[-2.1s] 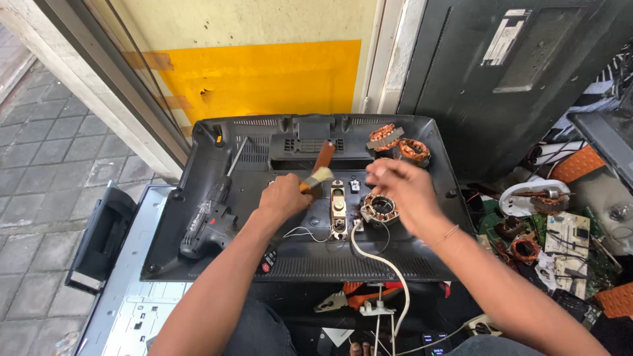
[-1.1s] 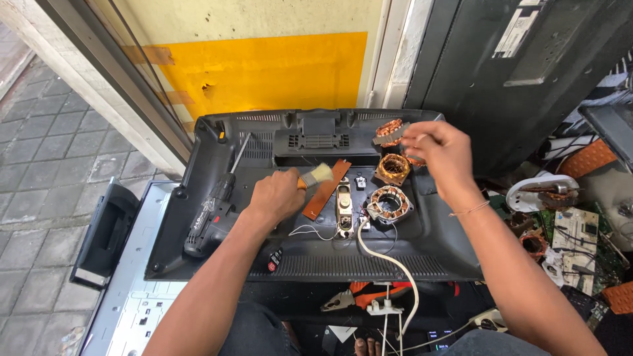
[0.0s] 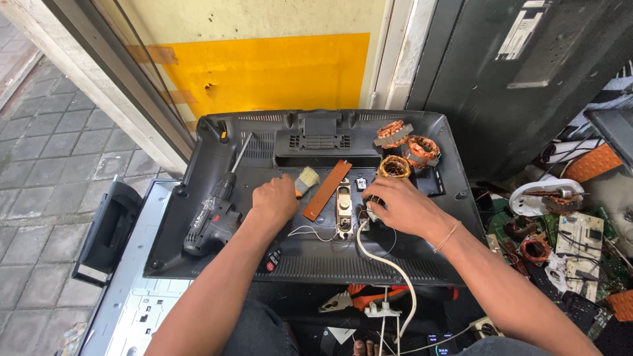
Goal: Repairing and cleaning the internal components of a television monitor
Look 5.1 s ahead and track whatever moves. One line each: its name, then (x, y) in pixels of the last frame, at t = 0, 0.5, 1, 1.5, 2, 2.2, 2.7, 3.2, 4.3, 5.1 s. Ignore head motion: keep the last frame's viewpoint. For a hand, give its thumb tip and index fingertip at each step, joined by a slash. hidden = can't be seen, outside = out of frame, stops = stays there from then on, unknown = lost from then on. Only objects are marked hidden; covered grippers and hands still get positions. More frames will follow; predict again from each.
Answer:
paintbrush with orange handle: (300, 188) (315, 178) stops
narrow green and brown circuit board: (326, 190) (329, 191) (328, 178) (351, 184) (358, 182) (358, 183) (365, 166) (367, 167) (448, 144) (442, 145)
left hand: (287, 195)/(285, 189) (316, 193)/(304, 182) (309, 196)/(306, 200) (332, 199)/(333, 194) (334, 202)/(330, 198) (332, 202)/(329, 199) (343, 198)/(351, 192) (345, 207)/(352, 197) (342, 216)/(335, 212) (358, 219)/(330, 204)
right hand: (367, 203)/(364, 199) (367, 203)/(365, 203) (367, 200)/(365, 203) (374, 175)/(383, 160) (387, 164)/(387, 160) (387, 165)/(387, 160) (371, 178)/(364, 176) (363, 188)/(358, 185) (450, 163)/(459, 154) (452, 158)/(454, 160)

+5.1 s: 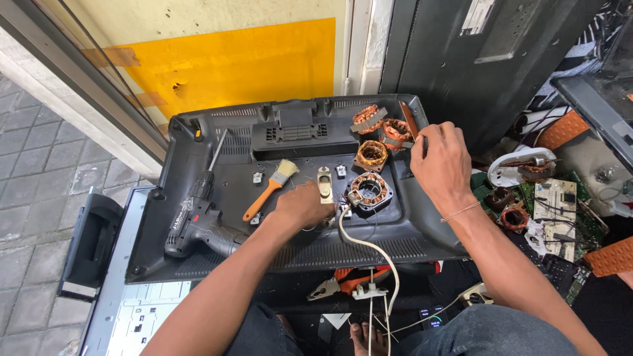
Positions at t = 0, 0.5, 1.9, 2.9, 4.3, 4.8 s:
paintbrush with orange handle: (271, 189) (271, 189) (271, 189) (271, 189) (271, 189) (245, 199)
small beige speaker with wires: (324, 190) (319, 179) hidden (297, 187) stops
left hand: (339, 207)/(311, 195) (324, 190)/(313, 190) (333, 174)/(330, 173) (244, 155)/(236, 149) (197, 173)/(190, 180) (265, 201)/(244, 196)

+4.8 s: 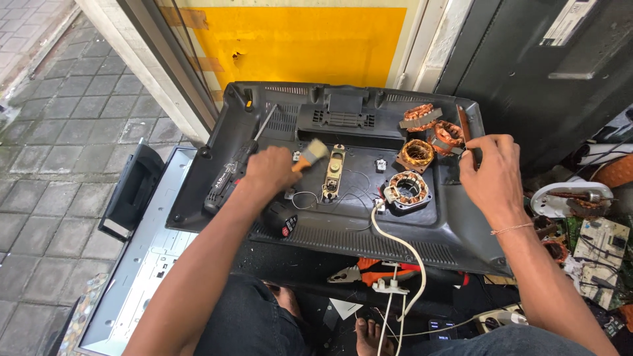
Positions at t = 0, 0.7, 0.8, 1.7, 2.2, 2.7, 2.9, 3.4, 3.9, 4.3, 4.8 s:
paintbrush with orange handle: (303, 162) (342, 131) (315, 124) (366, 125) (340, 110) (323, 99) (321, 100) hidden hidden hidden (299, 81)
left hand: (301, 179)/(282, 170) (326, 143)/(330, 146) (298, 134)/(302, 138) (357, 138)/(357, 135) (332, 122)/(329, 124) (319, 114)/(311, 110) (315, 103)/(313, 106) (292, 93)/(291, 96) (291, 89)/(294, 94) (281, 78)/(284, 81) (312, 90)/(305, 88)

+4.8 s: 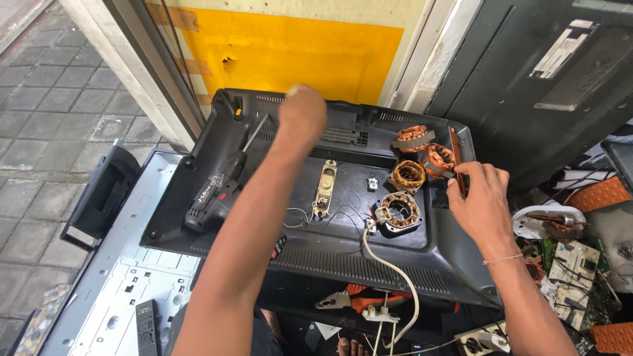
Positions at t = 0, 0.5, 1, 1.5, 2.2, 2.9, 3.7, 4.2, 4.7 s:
paintbrush with orange handle: (293, 92) (222, 93) (285, 98) (349, 106) (427, 114) (422, 114) (399, 116) (252, 84) (237, 100)
left hand: (307, 102)/(299, 100) (216, 103)/(204, 95) (290, 103)/(278, 103) (339, 109)/(339, 109) (422, 120)/(419, 116) (416, 117)/(412, 116) (397, 120)/(388, 121) (261, 76)/(229, 77) (160, 101)/(161, 98)

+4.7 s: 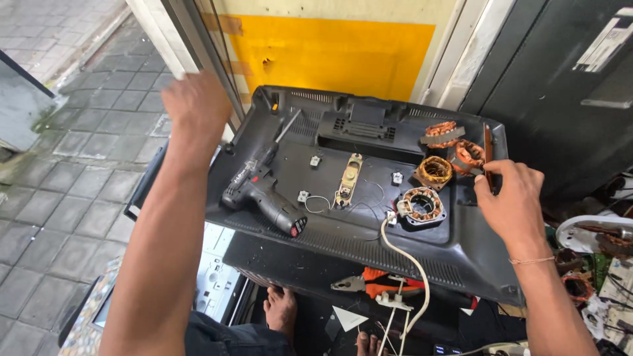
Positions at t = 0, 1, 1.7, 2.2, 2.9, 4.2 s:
paintbrush with orange handle: (271, 95) (235, 130) (301, 166) hidden hidden (294, 183)
left hand: (207, 95)/(208, 93) (232, 128)/(205, 123) (302, 166)/(287, 175) (297, 184)/(302, 188) (317, 173)/(306, 182) (348, 208)/(338, 207)

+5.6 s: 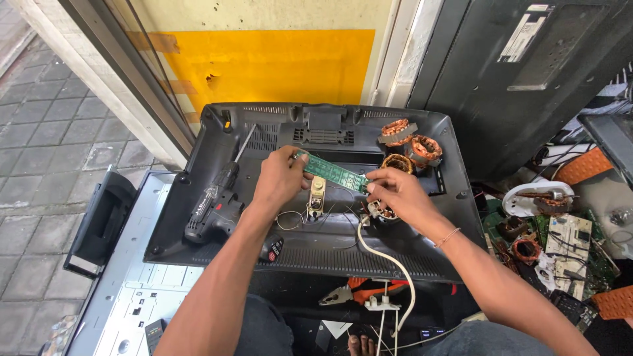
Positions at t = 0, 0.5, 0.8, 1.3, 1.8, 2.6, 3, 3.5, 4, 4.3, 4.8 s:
narrow green and brown circuit board: (332, 173) (340, 170) (343, 171) (342, 175) (407, 126) (444, 148) (441, 152) stops
left hand: (304, 157)/(306, 156) (309, 161)/(302, 160) (313, 172)/(305, 168) (309, 178)/(301, 173) (295, 181)/(295, 179) (326, 191)/(326, 187) (316, 196)/(313, 193) (294, 198)/(291, 192) (303, 202)/(295, 191) (320, 204)/(304, 193) (323, 205)/(307, 194)
right hand: (370, 188)/(367, 178) (375, 181)/(373, 178) (382, 177)/(381, 177) (377, 180)/(374, 177) (436, 140)/(436, 143) (456, 168)/(459, 168) (444, 174)/(450, 173) (434, 184)/(448, 163) (438, 185)/(447, 160) stops

